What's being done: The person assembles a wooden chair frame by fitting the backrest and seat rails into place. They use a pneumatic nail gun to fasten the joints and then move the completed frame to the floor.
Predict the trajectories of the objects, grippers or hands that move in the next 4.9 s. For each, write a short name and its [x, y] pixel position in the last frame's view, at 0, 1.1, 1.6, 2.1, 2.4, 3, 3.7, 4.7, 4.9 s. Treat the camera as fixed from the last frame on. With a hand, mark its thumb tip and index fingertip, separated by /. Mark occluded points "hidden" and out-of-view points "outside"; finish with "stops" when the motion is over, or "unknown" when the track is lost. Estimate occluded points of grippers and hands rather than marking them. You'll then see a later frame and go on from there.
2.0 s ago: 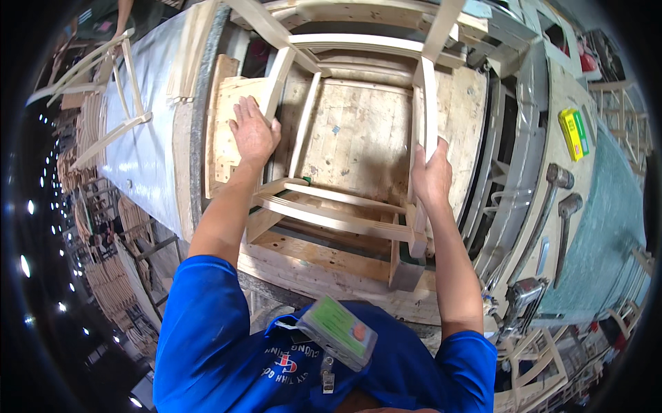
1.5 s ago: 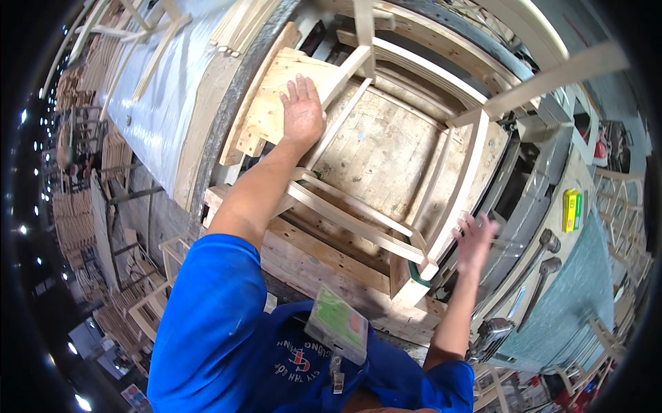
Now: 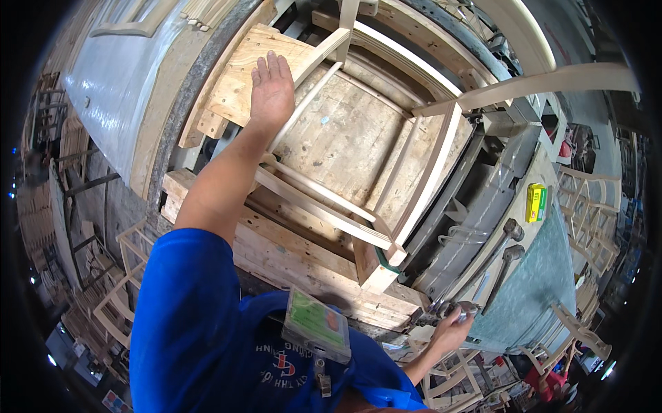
left hand: [282, 85]/[278, 56] [286, 87]/[278, 55] [285, 88]/[277, 55] [283, 86]/[276, 55] [284, 82]/[283, 55] [303, 77]/[292, 54] [348, 170]/[344, 155] [333, 183]/[324, 183] [325, 179]/[315, 176]
right hand: [459, 307]/[467, 311] [444, 326]/[443, 330] [444, 325]/[443, 329] [445, 324]/[445, 328] [448, 323]/[448, 328] [457, 323]/[455, 328] [443, 324]/[456, 321] [452, 330]/[458, 325] [466, 332]/[471, 328]

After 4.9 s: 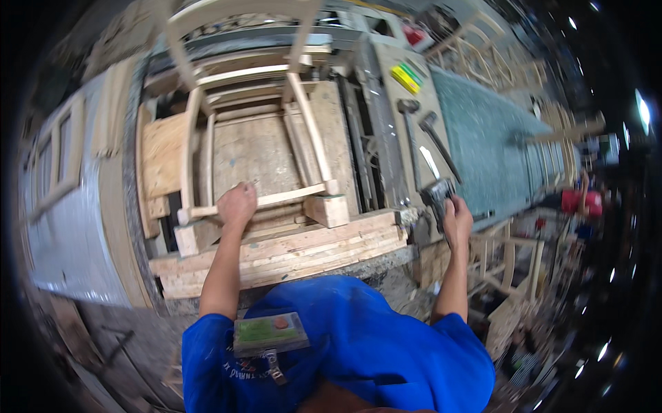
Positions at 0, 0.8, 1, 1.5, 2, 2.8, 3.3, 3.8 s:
black and grey pneumatic nail gun: [439, 196] [435, 200] [441, 199] [445, 176] [335, 159] [313, 154] [311, 140] [395, 172]
left hand: [252, 184]/[247, 191] [252, 186]/[247, 191] [254, 183]/[251, 185] [375, 215]/[373, 205] [354, 193]/[361, 182] [338, 169]/[352, 162] [324, 167]/[338, 172] [370, 231]/[343, 199]
right hand: [450, 201]/[454, 196] [435, 216]/[448, 199] [445, 207]/[455, 192] [449, 182]/[447, 187] [343, 149]/[338, 171] [301, 143]/[310, 160] [312, 130]/[310, 147] [414, 172]/[392, 160]

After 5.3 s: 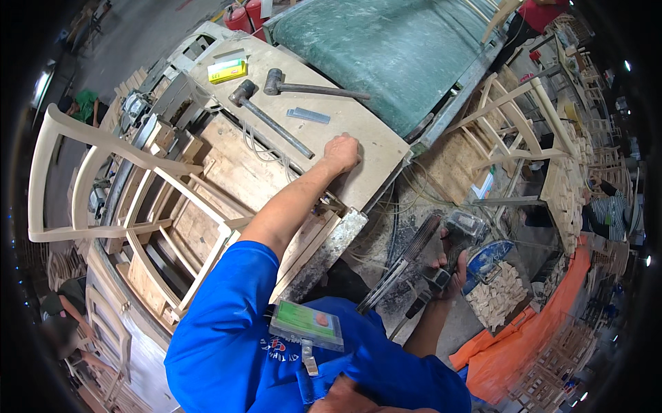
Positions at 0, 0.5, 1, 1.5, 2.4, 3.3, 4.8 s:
black and grey pneumatic nail gun: [447, 246] [443, 239] [451, 237] [443, 202] [345, 204] [314, 240] [209, 217]
short strip of nails: hidden hidden [356, 144] [381, 172] [281, 159] hidden hidden
left hand: [360, 163]/[354, 151] [351, 159]/[340, 150] [360, 156]/[352, 150] [386, 170]/[376, 175] [284, 168]/[297, 189] [283, 236]/[295, 232] [224, 221]/[226, 202]
right hand: [466, 252]/[454, 233] [460, 249]/[443, 232] [466, 250]/[448, 230] [467, 219]/[438, 181] [378, 215]/[331, 190] [326, 286]/[330, 241] [197, 223]/[208, 226]

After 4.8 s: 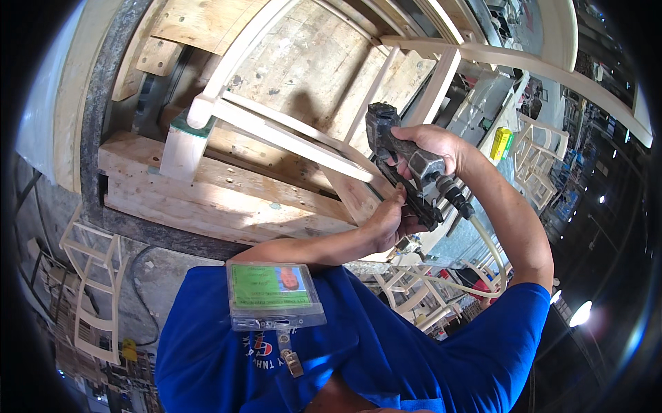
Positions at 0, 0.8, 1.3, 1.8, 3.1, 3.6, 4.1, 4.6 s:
black and grey pneumatic nail gun: [401, 157] [409, 123] [420, 59] [418, 47] [401, 46] [401, 43] [392, 2] outside
left hand: [399, 183]/[424, 196] [378, 137]/[402, 148] [393, 31]/[395, 42] [389, 18]/[389, 29] [351, 26]/[374, 42] [348, 25]/[376, 38] outside outside
right hand: [392, 131]/[391, 157] [401, 134]/[406, 141] [397, 72]/[407, 68] [396, 66]/[397, 57] [397, 71]/[386, 42] [396, 71]/[383, 37] [394, 30]/[376, 2] [396, 27]/[382, 3]

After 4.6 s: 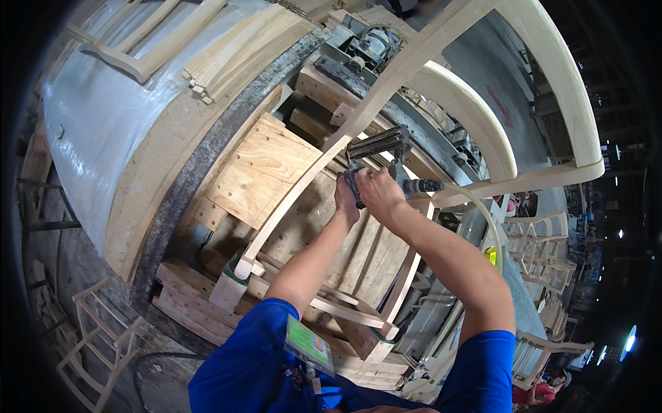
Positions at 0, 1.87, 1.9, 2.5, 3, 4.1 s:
black and grey pneumatic nail gun: [372, 168] [294, 270] [295, 271] [296, 269] [294, 269] [335, 250]
left hand: [339, 169]/[361, 166] [275, 277]/[281, 277] [275, 277]/[281, 278] [273, 277]/[282, 278] [270, 279]/[284, 282] [322, 195]/[310, 175]
right hand: [374, 195]/[362, 175] [313, 247]/[292, 250] [313, 246]/[292, 250] [316, 246]/[295, 247] [315, 244]/[294, 248] [331, 248]/[329, 259]

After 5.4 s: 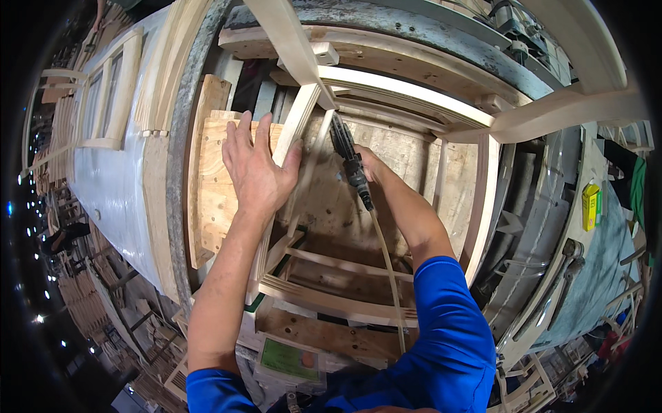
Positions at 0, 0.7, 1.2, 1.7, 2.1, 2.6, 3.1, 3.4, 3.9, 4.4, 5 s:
black and grey pneumatic nail gun: [348, 153] [326, 220] [324, 219] [333, 213] [400, 235] [403, 239] [411, 238] [411, 237] [406, 232] [391, 183] [412, 166]
right hand: [343, 142]/[337, 155] [322, 205]/[336, 205] [315, 207]/[326, 202] [324, 203]/[338, 197] [399, 229]/[397, 227] [399, 233]/[396, 229] [379, 223]/[375, 214] [377, 221]/[372, 209] [407, 240]/[408, 219] [398, 168]/[380, 177] [424, 153]/[402, 160]

